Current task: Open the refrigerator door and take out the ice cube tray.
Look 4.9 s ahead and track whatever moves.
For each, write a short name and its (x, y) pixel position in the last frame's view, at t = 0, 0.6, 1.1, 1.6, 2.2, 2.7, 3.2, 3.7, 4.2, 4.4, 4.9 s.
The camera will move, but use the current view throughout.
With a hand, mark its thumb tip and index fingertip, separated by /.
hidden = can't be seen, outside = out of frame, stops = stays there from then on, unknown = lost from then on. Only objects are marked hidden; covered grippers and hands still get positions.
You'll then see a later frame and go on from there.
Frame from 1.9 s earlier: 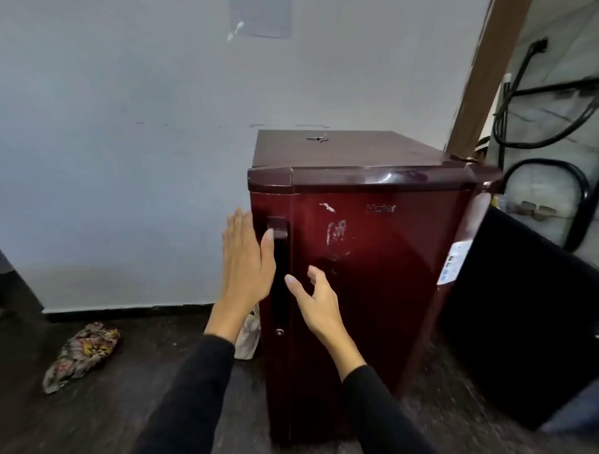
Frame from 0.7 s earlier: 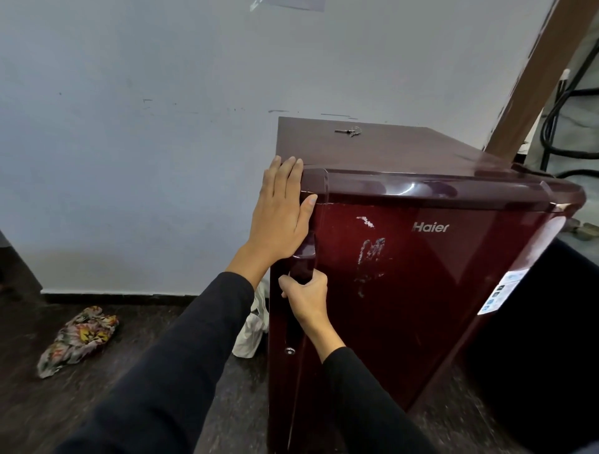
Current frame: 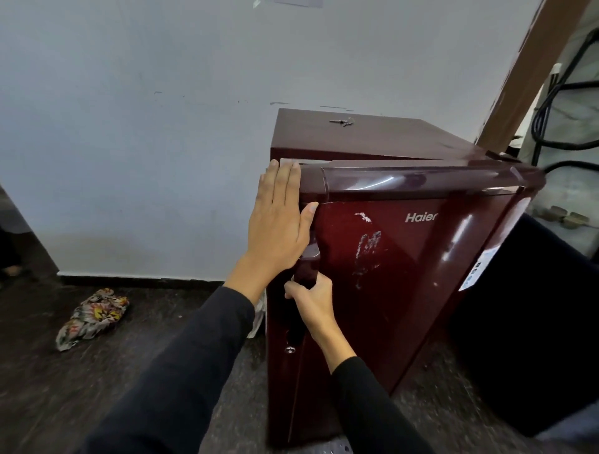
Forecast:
maroon refrigerator door: (384, 295) (424, 359) (452, 377) (526, 402) (590, 426) (579, 404) (580, 389) (585, 376) (568, 367) stops
left hand: (312, 198)/(293, 165) (407, 294)/(379, 243) outside/(502, 361) (488, 388)/(462, 334) (586, 395)/(566, 335) outside outside outside (442, 282)/(426, 266) (386, 242)/(372, 233) (329, 190)/(320, 188)
right hand: (287, 289)/(292, 290) (378, 387)/(381, 384) outside outside (596, 430)/outside outside outside outside (521, 299)/(551, 282) (444, 247)/(458, 236) (396, 193)/(402, 192)

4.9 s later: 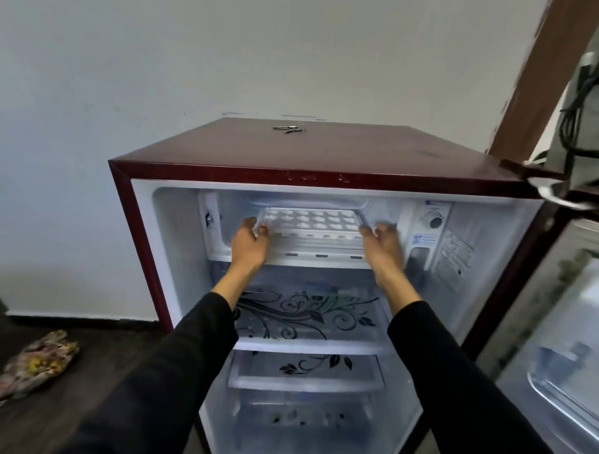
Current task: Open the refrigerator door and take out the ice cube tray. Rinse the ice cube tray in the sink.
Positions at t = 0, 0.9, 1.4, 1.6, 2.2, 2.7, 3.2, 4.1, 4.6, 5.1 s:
white ice cube tray: (312, 222) (314, 224) (337, 312) (395, 438) hidden hidden hidden hidden hidden hidden
left hand: (262, 223)/(255, 219) (258, 226)/(253, 217) (245, 316)/(234, 296) (258, 435)/(261, 394) unknown
right hand: (364, 226)/(376, 224) (374, 238)/(367, 223) (438, 346)/(446, 320) outside unknown

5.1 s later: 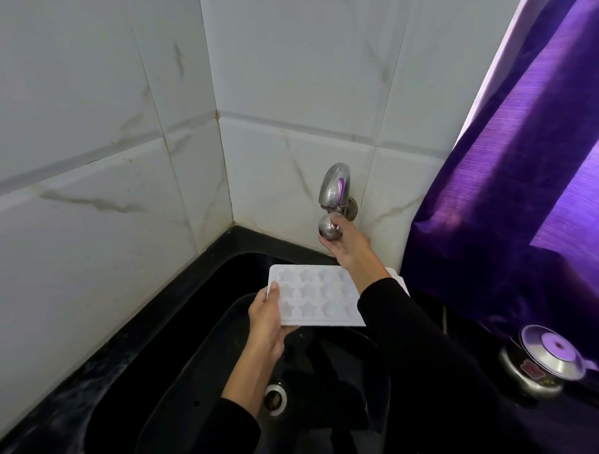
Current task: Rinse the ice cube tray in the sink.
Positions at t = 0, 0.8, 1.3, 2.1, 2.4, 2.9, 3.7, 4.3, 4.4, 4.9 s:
white ice cube tray: (339, 296) (342, 299) (329, 309) (321, 312) (336, 320) (332, 321) (340, 326) (320, 331) (319, 331) (317, 324)
left hand: (275, 283)/(284, 281) (278, 287)/(287, 286) (266, 300)/(276, 300) (250, 301)/(265, 303) (265, 309)/(281, 314) (263, 311)/(280, 313) (270, 313)/(284, 316) (255, 317)/(269, 325) (250, 318)/(274, 329) (264, 326)/(277, 320)
right hand: (325, 219)/(333, 226) (325, 223)/(325, 232) (311, 294)/(341, 269) (290, 313)/(312, 280) (279, 317)/(303, 284) (275, 327)/(289, 293) (280, 326)/(294, 292) (322, 319)/(350, 298) (325, 320)/(351, 304) (343, 346)/(348, 316)

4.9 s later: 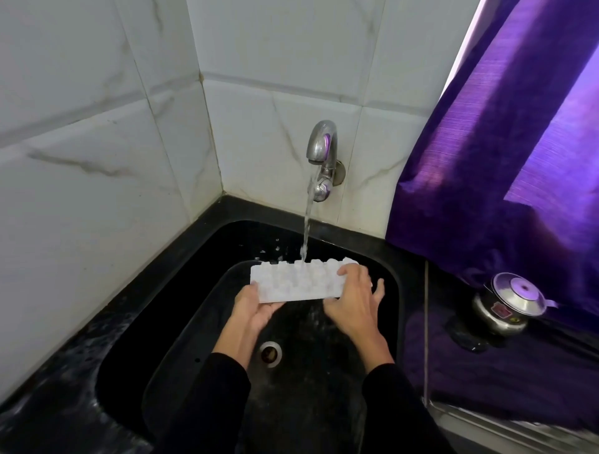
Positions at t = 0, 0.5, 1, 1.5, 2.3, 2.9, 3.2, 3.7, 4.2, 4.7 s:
white ice cube tray: (308, 281) (317, 277) (310, 282) (317, 286) (316, 295) (321, 284) (335, 284) (351, 280) (326, 275) (291, 280)
left hand: (258, 285)/(271, 280) (259, 274)/(273, 272) (252, 278)/(265, 275) (257, 278)/(273, 275) (257, 278)/(270, 284) (266, 273)/(275, 272) (274, 265)/(293, 267) (292, 259)/(302, 263) (271, 258)/(279, 262) (233, 268)/(240, 271)
right hand: (333, 298)/(337, 272) (301, 269)/(316, 246) (295, 274)/(308, 252) (275, 285)/(295, 254) (339, 275)/(362, 261) (373, 275)/(377, 272) (398, 286)/(399, 285) (422, 285)/(413, 281) (389, 275)/(393, 271) (354, 266)/(357, 262)

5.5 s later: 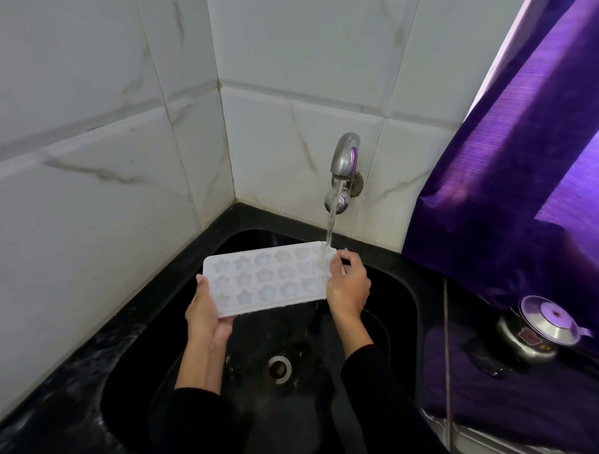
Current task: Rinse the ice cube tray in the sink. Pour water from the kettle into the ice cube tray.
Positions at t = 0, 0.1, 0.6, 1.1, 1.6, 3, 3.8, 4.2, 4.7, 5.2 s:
white ice cube tray: (271, 278) (274, 272) (311, 270) (318, 269) (314, 290) (324, 382) (324, 384) (328, 382) (328, 382) (330, 388)
left hand: (208, 272)/(220, 276) (212, 266)/(226, 270) (252, 258)/(263, 263) (262, 256)/(275, 261) (248, 279)/(260, 282) (232, 375)/(248, 374) (233, 377)/(250, 375) (236, 375)/(254, 373) (236, 374)/(253, 375) (239, 377)/(256, 379)
right hand: (340, 256)/(338, 252) (343, 247)/(343, 243) (332, 184)/(335, 202) (333, 191)/(333, 198) (351, 221)/(348, 223) (405, 369)/(375, 358) (410, 376)/(382, 370) (396, 366)/(360, 339) (392, 371)/(351, 340) (399, 373)/(357, 352)

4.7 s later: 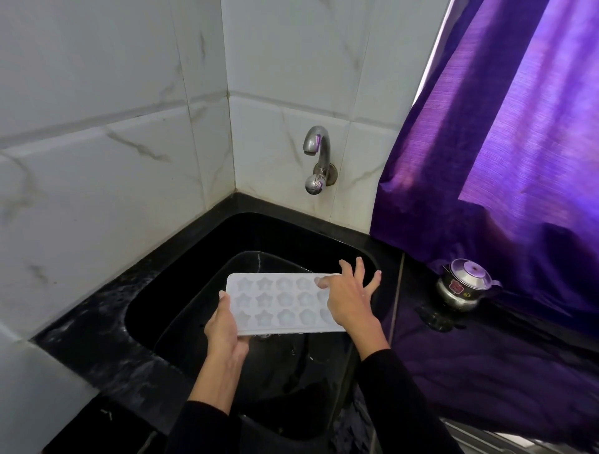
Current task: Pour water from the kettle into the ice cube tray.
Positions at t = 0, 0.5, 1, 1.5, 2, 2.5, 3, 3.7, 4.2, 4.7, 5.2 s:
white ice cube tray: (297, 303) (297, 306) (298, 305) (299, 304) (299, 307) (303, 304) (305, 302) (307, 306) stops
left hand: (229, 290)/(242, 296) (231, 292)/(244, 298) (231, 292)/(245, 296) (233, 292)/(247, 297) (234, 294)/(248, 298) (234, 292)/(249, 296) (236, 290)/(250, 294) (238, 291)/(252, 296) stops
right hand: (344, 297)/(317, 278) (350, 300)/(321, 288) (347, 299)/(323, 288) (339, 302)/(301, 278) (336, 304)/(303, 287) (333, 302)/(304, 282) (321, 300)/(295, 278) (321, 301)/(291, 284) (322, 302)/(291, 284) (318, 303)/(290, 287) (300, 296)/(272, 281)

